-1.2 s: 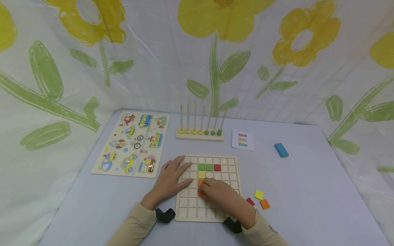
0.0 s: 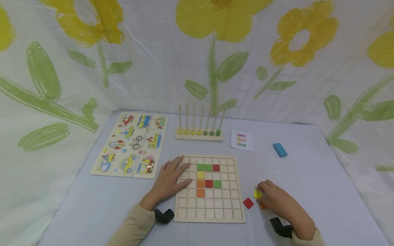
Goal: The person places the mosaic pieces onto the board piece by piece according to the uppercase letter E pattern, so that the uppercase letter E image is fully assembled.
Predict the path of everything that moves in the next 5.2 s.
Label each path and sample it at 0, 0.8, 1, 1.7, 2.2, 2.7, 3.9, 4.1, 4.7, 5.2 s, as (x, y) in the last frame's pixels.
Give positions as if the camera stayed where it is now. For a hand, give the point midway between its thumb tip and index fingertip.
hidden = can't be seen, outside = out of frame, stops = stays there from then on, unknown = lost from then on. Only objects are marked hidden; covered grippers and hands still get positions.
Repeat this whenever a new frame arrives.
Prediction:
yellow square tile: (257, 194) (255, 190) (252, 188) (221, 193) (205, 201) (200, 203) stops
right hand: (255, 197) (253, 192) (249, 190) (218, 196) (202, 204) (197, 204) (225, 197) (238, 201) (244, 200) (244, 197)

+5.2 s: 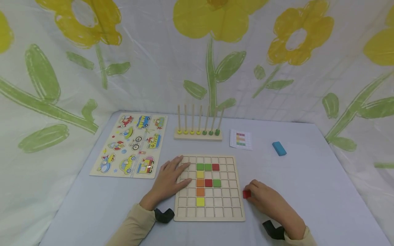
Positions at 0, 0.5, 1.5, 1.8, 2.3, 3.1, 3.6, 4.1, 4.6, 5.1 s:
red square tile: (247, 194) (231, 191) (208, 201) stops
orange square tile: (262, 203) (262, 203) (262, 203) (262, 203) (262, 203) (262, 203) (261, 201) (260, 198) (242, 195) hidden
right hand: (243, 196) (228, 195) (206, 205) (206, 205) (208, 204) (254, 205) (260, 205) (256, 201) (239, 198) unknown

